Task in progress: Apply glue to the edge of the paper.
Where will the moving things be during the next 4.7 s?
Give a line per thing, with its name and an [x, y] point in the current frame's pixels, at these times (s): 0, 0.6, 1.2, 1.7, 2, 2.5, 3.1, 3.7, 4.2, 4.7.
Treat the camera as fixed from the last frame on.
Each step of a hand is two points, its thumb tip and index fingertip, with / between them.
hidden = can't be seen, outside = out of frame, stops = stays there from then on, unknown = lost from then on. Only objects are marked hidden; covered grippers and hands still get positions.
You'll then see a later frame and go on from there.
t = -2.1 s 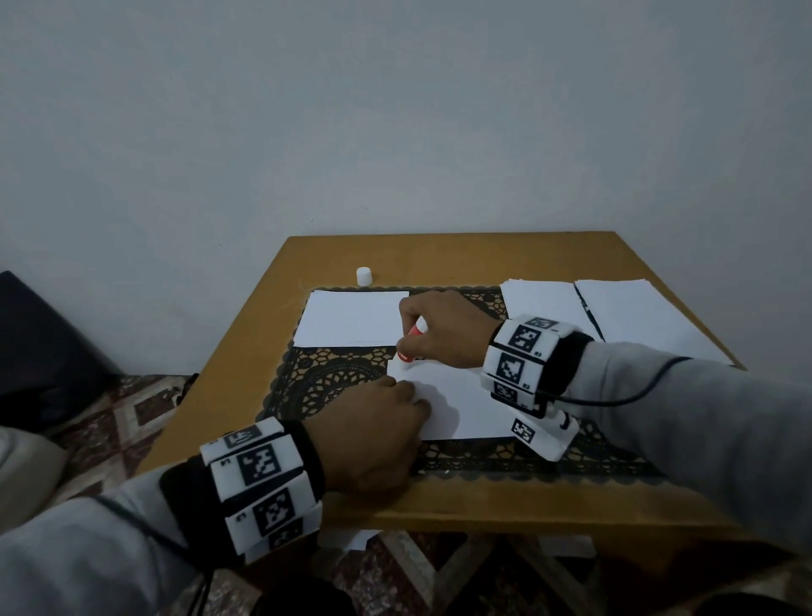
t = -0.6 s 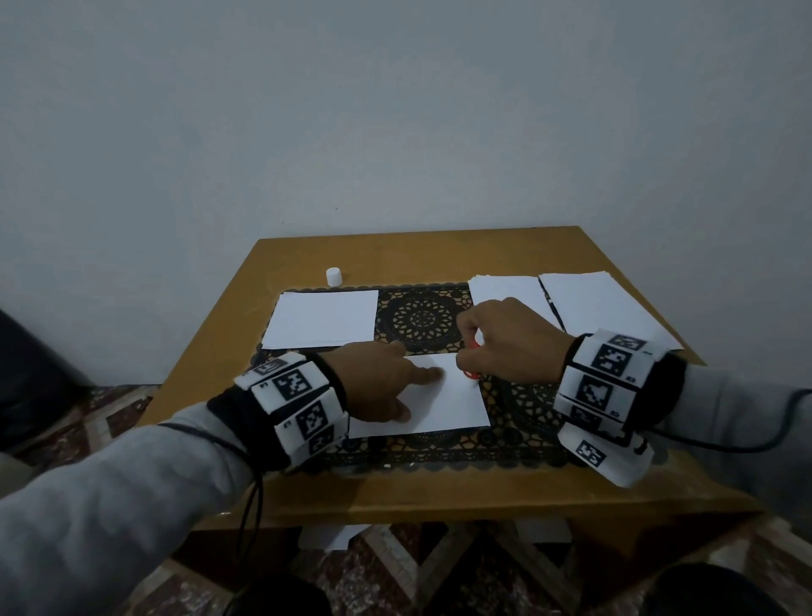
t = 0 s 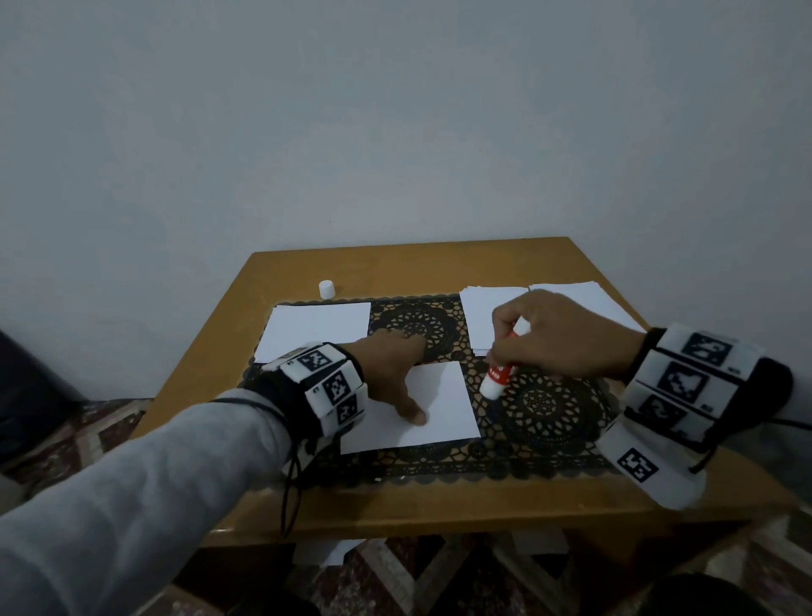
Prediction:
red and white glue stick: [501, 372] [509, 374] [516, 367] [457, 326] [432, 334] [446, 393] [485, 354] [458, 339] [464, 372] [481, 283]
white paper sheet: [406, 406] [406, 433] [413, 412] [407, 399] [407, 399] [408, 400] [414, 403] [407, 387] [405, 392] [403, 397]
left hand: [426, 420]/[418, 363] [420, 427]/[407, 379] [410, 377]/[440, 322] [396, 408]/[384, 362] [397, 409]/[383, 362] [399, 407]/[387, 359] [372, 388]/[410, 381] [387, 399]/[398, 374] [399, 406]/[402, 364] [401, 408]/[404, 369]
right hand: [481, 351]/[507, 357] [486, 357]/[510, 363] [494, 351]/[516, 357] [437, 317]/[452, 317] [423, 329]/[434, 329] [431, 394]/[443, 390] [466, 349]/[478, 353] [446, 344]/[451, 340] [453, 377]/[456, 375] [483, 288]/[484, 294]

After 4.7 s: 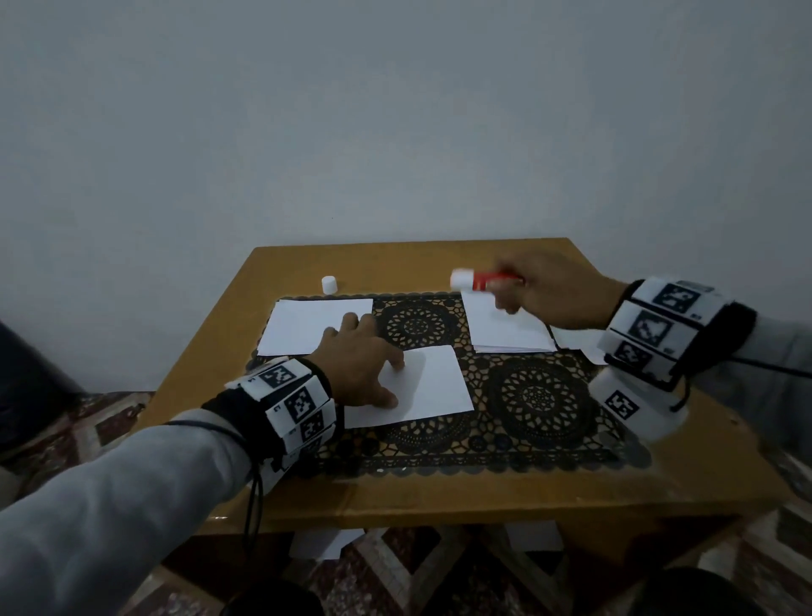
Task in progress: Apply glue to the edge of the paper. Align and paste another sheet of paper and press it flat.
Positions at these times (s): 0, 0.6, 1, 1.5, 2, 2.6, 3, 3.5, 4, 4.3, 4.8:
red and white glue stick: [485, 279] [433, 260] stops
white paper sheet: [581, 338] [581, 338] [581, 338] [581, 338] [586, 310] [504, 277] [436, 346] [403, 364] [406, 375] stops
left hand: [403, 401]/[406, 363] [401, 399]/[406, 369] [401, 400]/[407, 368] [400, 403]/[404, 370] [402, 401]/[407, 368] [422, 341]/[407, 305] [373, 328]/[369, 338] [342, 348]/[343, 358] [353, 361]/[344, 359] [353, 370]/[344, 360] [344, 367]/[342, 370]
right hand: [486, 285]/[487, 291] [432, 282]/[442, 265] [434, 266]/[456, 243] [579, 355]/[577, 322] [598, 346]/[605, 344] [557, 262]/[569, 258] [483, 312]/[483, 305] [458, 355]/[453, 350] [452, 353]/[463, 356] [449, 359]/[460, 359] [450, 363]/[461, 359]

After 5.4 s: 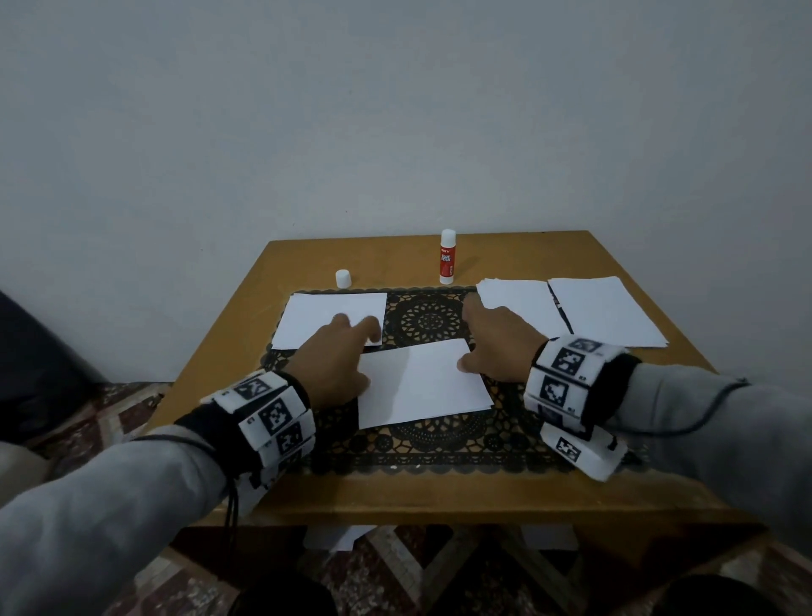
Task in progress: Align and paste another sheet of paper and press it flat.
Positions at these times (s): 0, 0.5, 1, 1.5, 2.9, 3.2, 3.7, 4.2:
left hand: [371, 379]/[378, 341] [387, 404]/[394, 367] [384, 405]/[393, 368] [386, 407]/[394, 367] [432, 412]/[432, 366] [421, 435]/[415, 379] [405, 458]/[388, 386] [435, 473]/[419, 402]
right hand: [459, 360]/[464, 319] [451, 455]/[468, 377] [454, 483]/[454, 394] [464, 491]/[468, 402] [461, 399]/[444, 358] [460, 399]/[440, 357] stops

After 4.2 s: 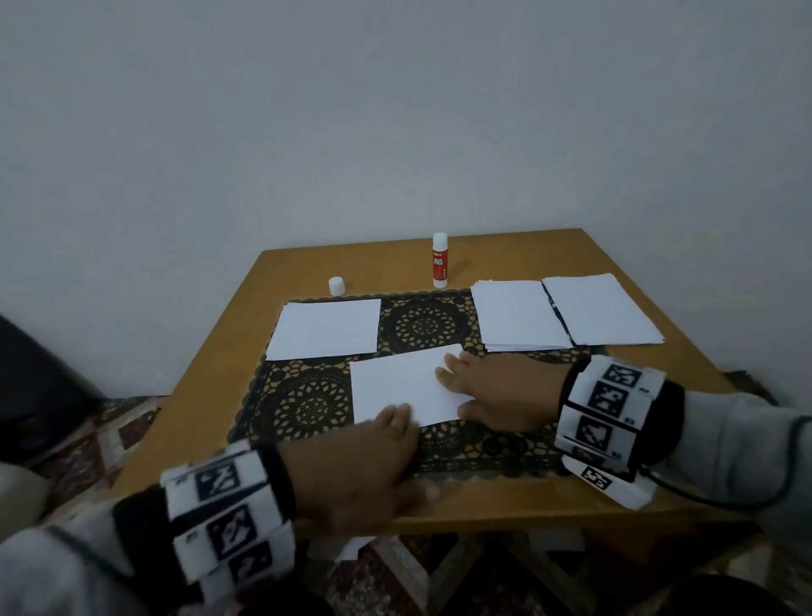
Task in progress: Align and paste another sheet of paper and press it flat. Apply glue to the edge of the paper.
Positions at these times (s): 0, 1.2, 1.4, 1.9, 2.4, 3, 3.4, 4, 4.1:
white paper sheet: [410, 387] [415, 390] [396, 343] [321, 312] [324, 328] stops
left hand: [432, 481]/[414, 409] [396, 370]/[389, 344] [362, 336]/[354, 316] [280, 316]/[263, 292] [287, 341]/[289, 327] [437, 315]/[447, 301] [528, 346]/[529, 323] [523, 334]/[516, 336] [521, 331]/[510, 335]
right hand: [454, 404]/[433, 361] [453, 386]/[453, 354] [437, 341]/[458, 343] [367, 307]/[374, 313] [367, 322]/[382, 316] [554, 295]/[573, 307] [570, 299]/[584, 309] stops

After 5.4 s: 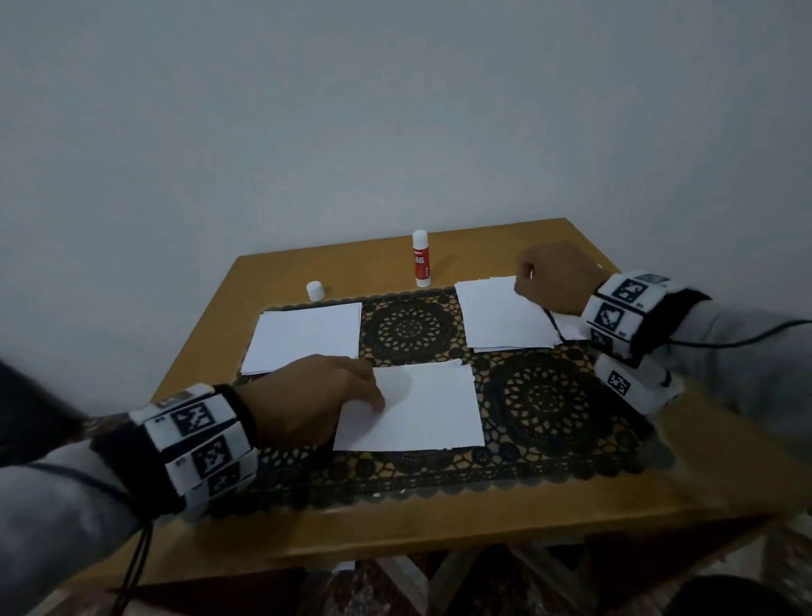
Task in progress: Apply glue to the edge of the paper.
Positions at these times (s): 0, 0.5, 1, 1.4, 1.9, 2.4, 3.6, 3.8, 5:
red and white glue stick: [421, 259] [420, 258] [387, 285] [366, 342] [393, 352] [474, 346] [487, 399] [502, 373] [449, 345]
left hand: [347, 408]/[391, 401] [350, 406]/[393, 405] [362, 453]/[390, 404] [373, 461]/[394, 404] [357, 452]/[394, 403] [390, 412]/[429, 382] [422, 422]/[431, 366] [417, 424]/[417, 362] [390, 417]/[388, 387]
right hand: [517, 280]/[527, 286] [410, 272]/[426, 252] [380, 295]/[399, 303] [347, 346]/[358, 340] [382, 353]/[391, 346] [452, 336]/[466, 332] [462, 391]/[482, 396] [477, 351]/[502, 363] [430, 334]/[445, 337]

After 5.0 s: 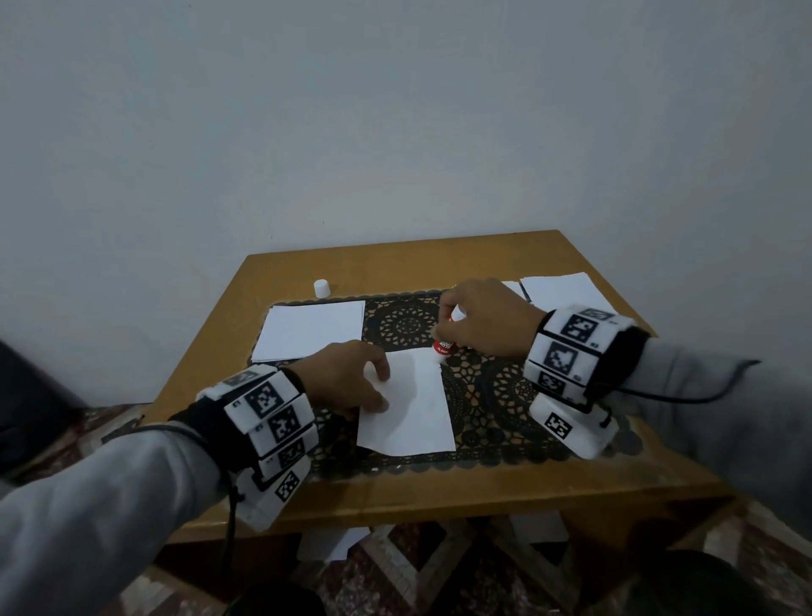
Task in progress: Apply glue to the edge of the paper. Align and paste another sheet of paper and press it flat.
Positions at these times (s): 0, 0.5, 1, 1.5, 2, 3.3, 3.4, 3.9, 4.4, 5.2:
red and white glue stick: [445, 338] [433, 341] [444, 397] [460, 402] [503, 363] [469, 356] [473, 360] [482, 335] [490, 243] [449, 258]
white paper sheet: [406, 401] [408, 401] [408, 401] [403, 402] [411, 404] [427, 405] stops
left hand: [390, 401]/[389, 376] [389, 409]/[405, 355] [390, 410]/[404, 357] [417, 391]/[410, 349] [412, 373]/[401, 351] [426, 399]/[452, 371] [426, 395]/[451, 370] [431, 403]/[456, 369] [432, 413]/[455, 371] [429, 416]/[452, 370]
right hand: [428, 327]/[442, 331] [422, 337]/[432, 340] [425, 395]/[439, 399] [441, 382]/[459, 398] [492, 340]/[500, 357] [457, 347]/[467, 353] [460, 353]/[471, 359] [471, 326]/[479, 327] [479, 251]/[490, 250] [453, 268]/[468, 256]

